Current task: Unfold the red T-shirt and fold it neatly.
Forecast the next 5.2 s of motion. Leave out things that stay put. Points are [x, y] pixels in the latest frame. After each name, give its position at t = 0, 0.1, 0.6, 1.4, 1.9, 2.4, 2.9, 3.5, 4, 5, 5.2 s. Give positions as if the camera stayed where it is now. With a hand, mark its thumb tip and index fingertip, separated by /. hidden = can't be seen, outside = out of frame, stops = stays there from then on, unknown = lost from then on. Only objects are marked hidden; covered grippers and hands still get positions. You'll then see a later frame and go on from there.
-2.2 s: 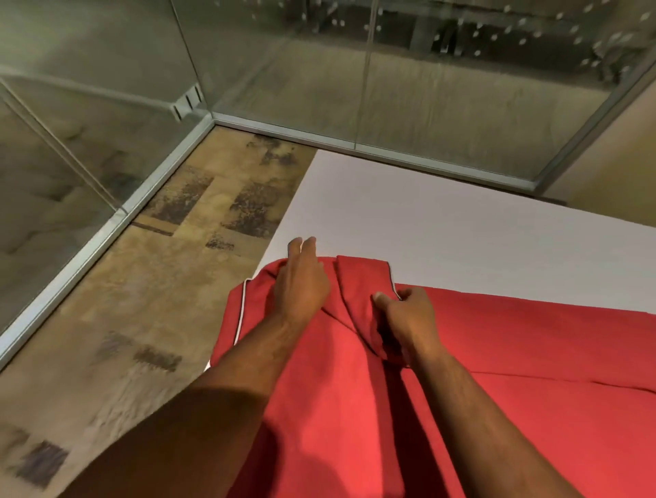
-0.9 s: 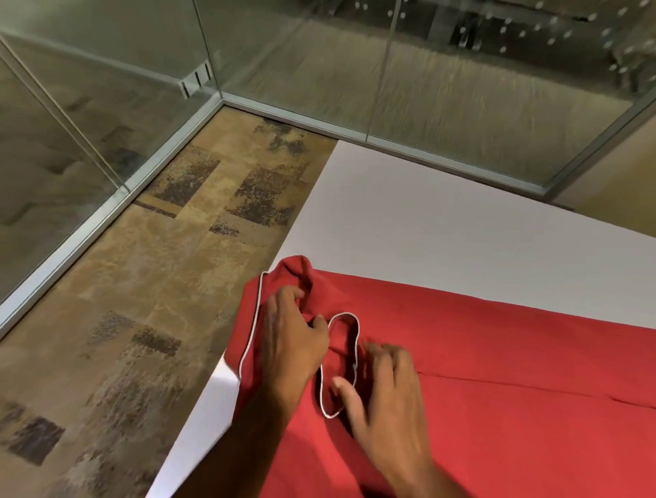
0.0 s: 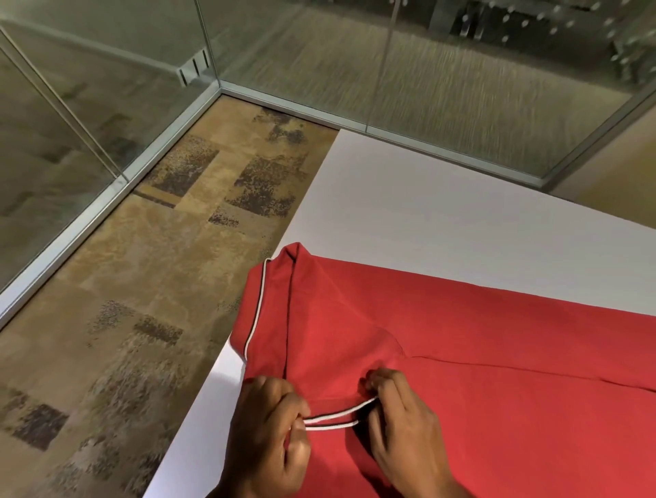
red polo T-shirt: [451, 390] [452, 390] [453, 389] [458, 386] [459, 387] [446, 379] [446, 376] [425, 380] [444, 382] stops
left hand: [294, 416]/[300, 414] [304, 387]/[304, 394] [297, 271]/[298, 275] [283, 248]/[279, 236] [294, 268]/[304, 252] [290, 246]/[281, 234] [283, 245]/[283, 244] [367, 290]/[357, 253] [443, 317]/[429, 280] stops
right hand: [375, 407]/[363, 386] [374, 414]/[364, 395] [396, 410]/[383, 399] [389, 412]/[378, 405] [385, 353]/[376, 354] [290, 335]/[301, 294] [318, 291]/[340, 259] [445, 301]/[460, 274] [539, 313]/[555, 288] [618, 332]/[639, 313] [620, 329]/[649, 316]

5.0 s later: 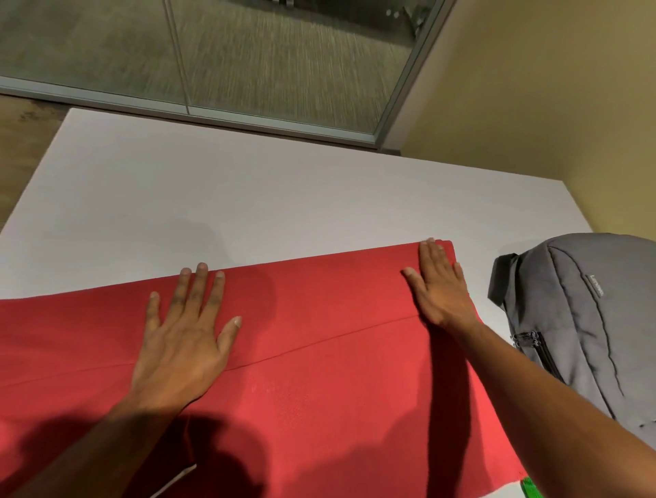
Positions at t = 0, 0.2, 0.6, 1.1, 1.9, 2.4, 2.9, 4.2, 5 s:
red polo T-shirt: [256, 385] [260, 387] [261, 398] [244, 408] [221, 437] [227, 438] [239, 427] [233, 431] [240, 416]
left hand: [234, 316]/[216, 273] [233, 316]/[217, 272] [210, 346]/[202, 302] [16, 393]/outside outside outside outside outside [10, 313]/[2, 334]
right hand: [408, 267]/[424, 242] [410, 263]/[432, 242] [223, 339]/[231, 292] [215, 346]/[231, 301] outside outside [181, 470]/[146, 442] [168, 323]/[161, 327] [150, 294]/[155, 300]

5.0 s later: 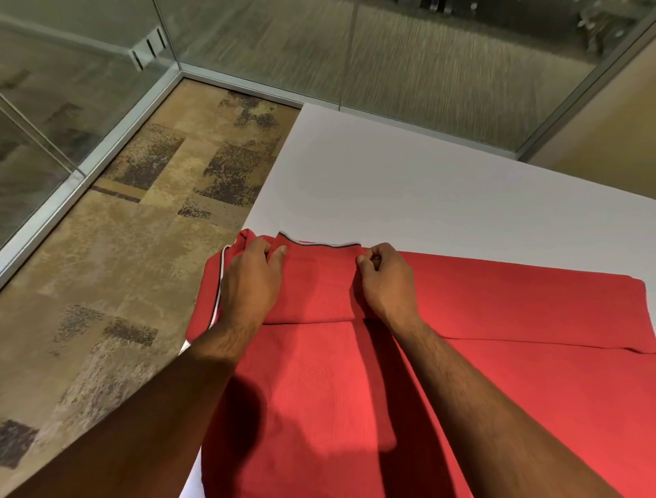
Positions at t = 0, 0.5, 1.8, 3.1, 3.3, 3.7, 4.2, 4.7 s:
red polo T-shirt: [425, 375] [426, 374] [418, 372] [432, 393] [428, 393] [414, 387] [402, 386] [405, 378]
left hand: [281, 245]/[272, 258] [278, 245]/[268, 253] [323, 287]/[295, 247] [282, 430]/[275, 372] [265, 476]/[271, 415] outside outside outside
right hand: [363, 256]/[364, 262] [368, 258]/[364, 261] [383, 295]/[400, 263] [392, 453]/[409, 402] outside/[371, 454] outside/[414, 448] outside/[573, 479] outside

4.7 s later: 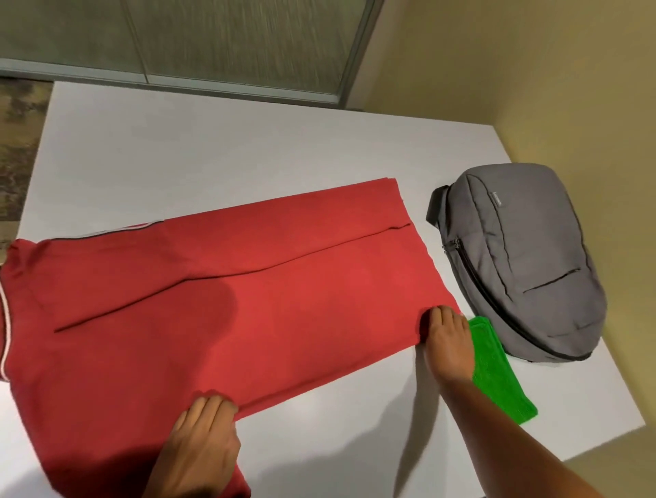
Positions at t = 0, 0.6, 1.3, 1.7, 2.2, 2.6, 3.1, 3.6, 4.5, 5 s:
red polo T-shirt: [236, 313] [226, 288] [227, 277] [224, 276] [260, 265] [249, 271] [244, 271] [238, 272] [234, 268] [233, 270]
left hand: [226, 431]/[233, 415] [191, 319]/[208, 313] [179, 280]/[191, 275] [178, 283]/[182, 272] [234, 324]/[219, 294] [218, 337]/[209, 304] [107, 381]/[88, 346] [58, 343]/[66, 335] [22, 367]/[25, 332] [40, 340]/[19, 318]
right hand: [440, 340]/[435, 326] [437, 259]/[431, 248] [413, 229]/[410, 227] [412, 227]/[412, 227] [282, 284]/[285, 252] [257, 297]/[259, 263] [216, 295]/[196, 267] [208, 273]/[194, 269] [221, 263]/[219, 261] [225, 274]/[225, 267]

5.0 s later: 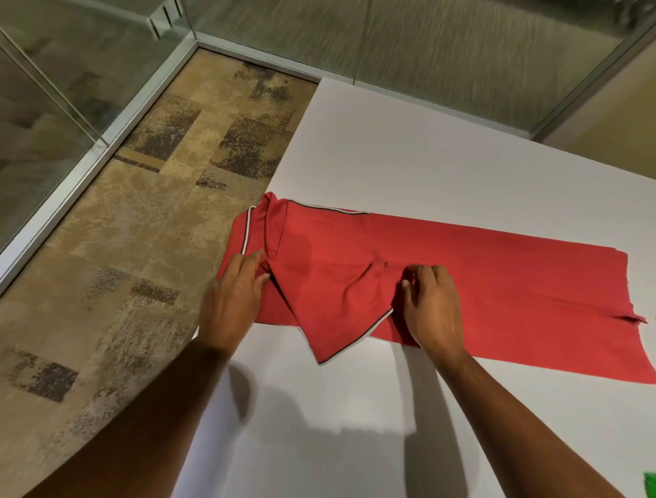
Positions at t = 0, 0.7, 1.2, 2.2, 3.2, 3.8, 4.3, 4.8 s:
red polo T-shirt: [425, 284] [398, 280] [409, 282] [409, 281] [407, 280] [422, 281] [432, 284] [431, 282]
left hand: [263, 276]/[258, 253] [403, 279]/[407, 269] [398, 267]/[404, 268] [454, 316]/[449, 280] [455, 317]/[452, 280] [448, 314]/[447, 279] [387, 338]/[416, 298] [365, 337]/[359, 319]
right hand: [410, 284]/[411, 277] [604, 329]/[596, 318] [631, 317]/[626, 315] [516, 314]/[530, 285] [588, 320]/[609, 296] [458, 313]/[463, 281] [456, 311]/[469, 281] [379, 308]/[375, 305]

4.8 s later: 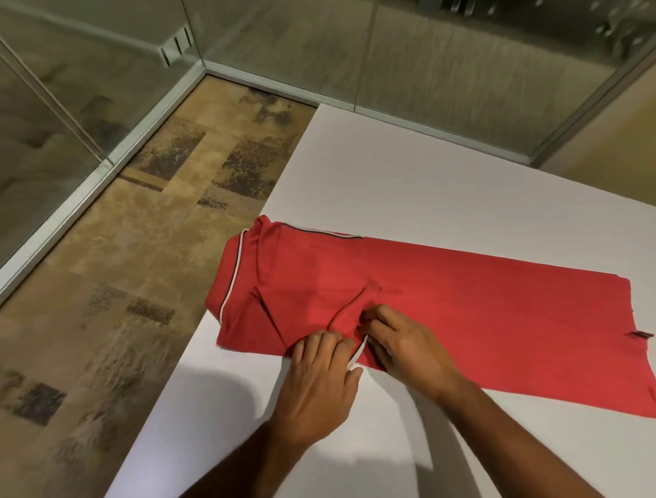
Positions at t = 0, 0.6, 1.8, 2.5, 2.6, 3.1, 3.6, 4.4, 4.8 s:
red polo T-shirt: [425, 310] [409, 308] stops
left hand: [356, 368]/[350, 348] [318, 355]/[321, 345] [289, 321]/[290, 311] [296, 222]/[296, 203] [301, 221]/[301, 210] [306, 203]/[300, 206] [299, 227]/[296, 230] [328, 303]/[324, 269] [286, 291]/[271, 256]
right hand: [371, 336]/[368, 334] [358, 225]/[347, 223] [332, 238]/[340, 222] [368, 235]/[368, 225] [369, 239]/[370, 230] [365, 235]/[364, 231] [384, 248]/[377, 240] [347, 300]/[349, 270] [338, 299]/[354, 264]

